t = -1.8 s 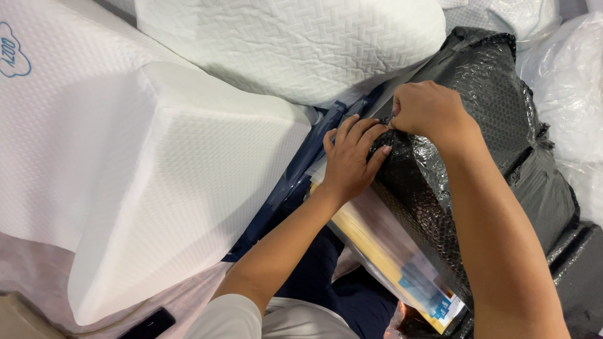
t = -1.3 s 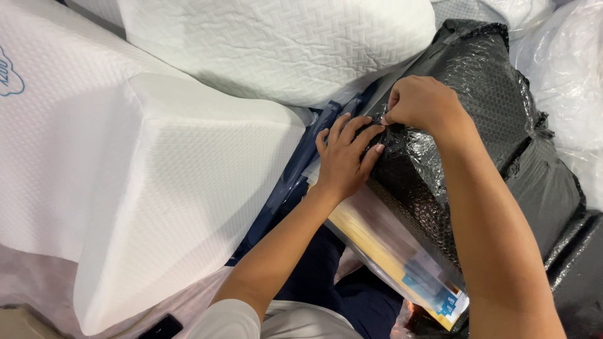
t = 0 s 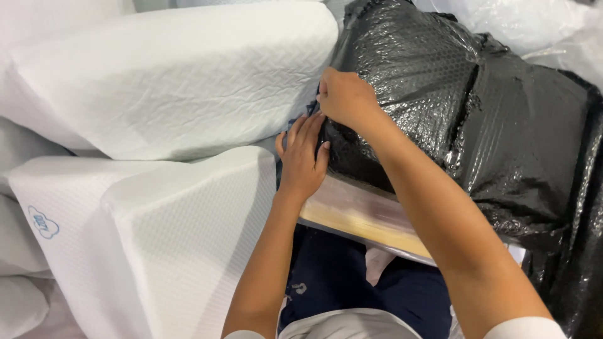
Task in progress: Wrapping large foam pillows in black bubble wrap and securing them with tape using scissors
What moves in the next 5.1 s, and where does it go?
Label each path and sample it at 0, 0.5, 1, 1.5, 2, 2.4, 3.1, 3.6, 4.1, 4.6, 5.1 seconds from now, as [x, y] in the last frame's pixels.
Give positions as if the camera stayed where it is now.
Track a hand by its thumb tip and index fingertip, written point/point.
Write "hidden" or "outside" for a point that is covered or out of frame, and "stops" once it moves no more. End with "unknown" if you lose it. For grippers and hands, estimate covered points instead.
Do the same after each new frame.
strip of clear tape: hidden hidden hidden hidden hidden hidden hidden outside outside outside [600, 323]
pillow wrapped in black bubble wrap: [457, 127] [464, 127] [490, 150] [481, 147] [466, 141] stops
left hand: [326, 140]/[324, 115] [341, 142]/[327, 115] [357, 152]/[341, 119] [362, 141]/[344, 123] [507, 271]/[523, 262] outside outside outside outside [597, 335]/[592, 330] [592, 319]/[588, 318]
right hand: [324, 96]/[326, 96] [443, 209]/[450, 200] [522, 258]/[540, 252] [512, 242]/[540, 232] outside outside outside outside outside outside outside

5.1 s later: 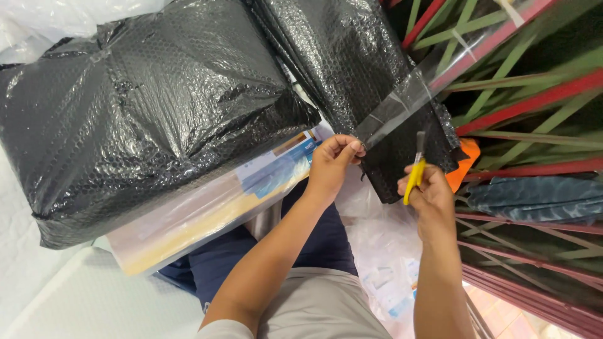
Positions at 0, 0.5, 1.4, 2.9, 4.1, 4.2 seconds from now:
yellow-handled scissors: [416, 171] [390, 176] [383, 166] [286, 167] [250, 206] [246, 215]
strip of clear tape: [365, 139] [365, 143] [358, 143] [267, 191] [212, 203] [210, 203]
left hand: [357, 143]/[358, 144] [356, 142]/[359, 144] [355, 144]/[357, 143] [267, 186]/[266, 185] [203, 203]/[209, 204] [201, 202]/[206, 203]
right hand: [401, 183]/[411, 174] [397, 190]/[398, 186] [388, 182]/[390, 178] [275, 187]/[302, 168] [259, 217]/[263, 207] [257, 228]/[259, 222]

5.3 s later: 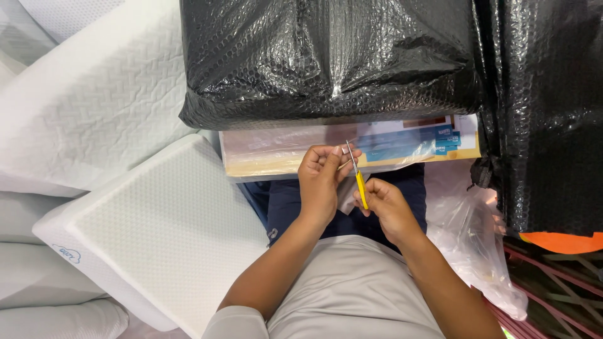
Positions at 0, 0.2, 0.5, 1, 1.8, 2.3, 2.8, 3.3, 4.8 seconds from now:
yellow-handled scissors: [358, 176] [363, 178] [371, 184] [373, 188] [595, 148] stops
strip of clear tape: [344, 152] [340, 154] [343, 156] [345, 153] [359, 151] [393, 158] [439, 140] [434, 68] [434, 60]
left hand: [338, 148]/[340, 150] [331, 152]/[332, 154] [341, 161]/[349, 159] [336, 155]/[355, 152] [329, 147]/[366, 133] [346, 156]/[391, 147] [343, 140]/[379, 133] [414, 119]/[412, 95] [409, 115]/[407, 88]
right hand: [357, 192]/[360, 197] [361, 195]/[365, 195] [377, 206]/[388, 195] [378, 210]/[393, 197] [586, 161]/outside [395, 158]/[386, 162] [441, 143]/[441, 145] [430, 78]/[445, 59] [427, 70]/[440, 55]

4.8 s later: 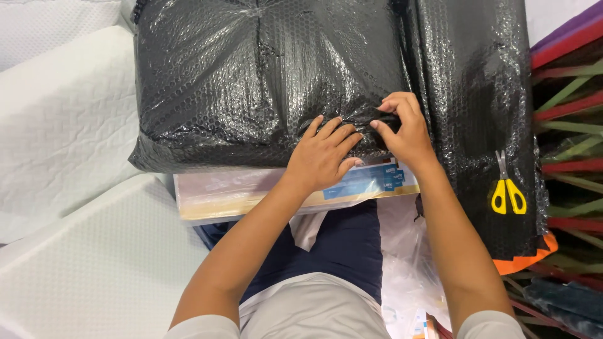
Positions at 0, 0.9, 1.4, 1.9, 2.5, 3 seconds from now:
strip of clear tape: [379, 113] [369, 125] [360, 129] stops
right hand: [374, 121]/[383, 110] [372, 125]/[371, 122] [364, 128]/[363, 129] [363, 131]/[364, 128] [360, 132]/[376, 103] [361, 130]/[372, 110]

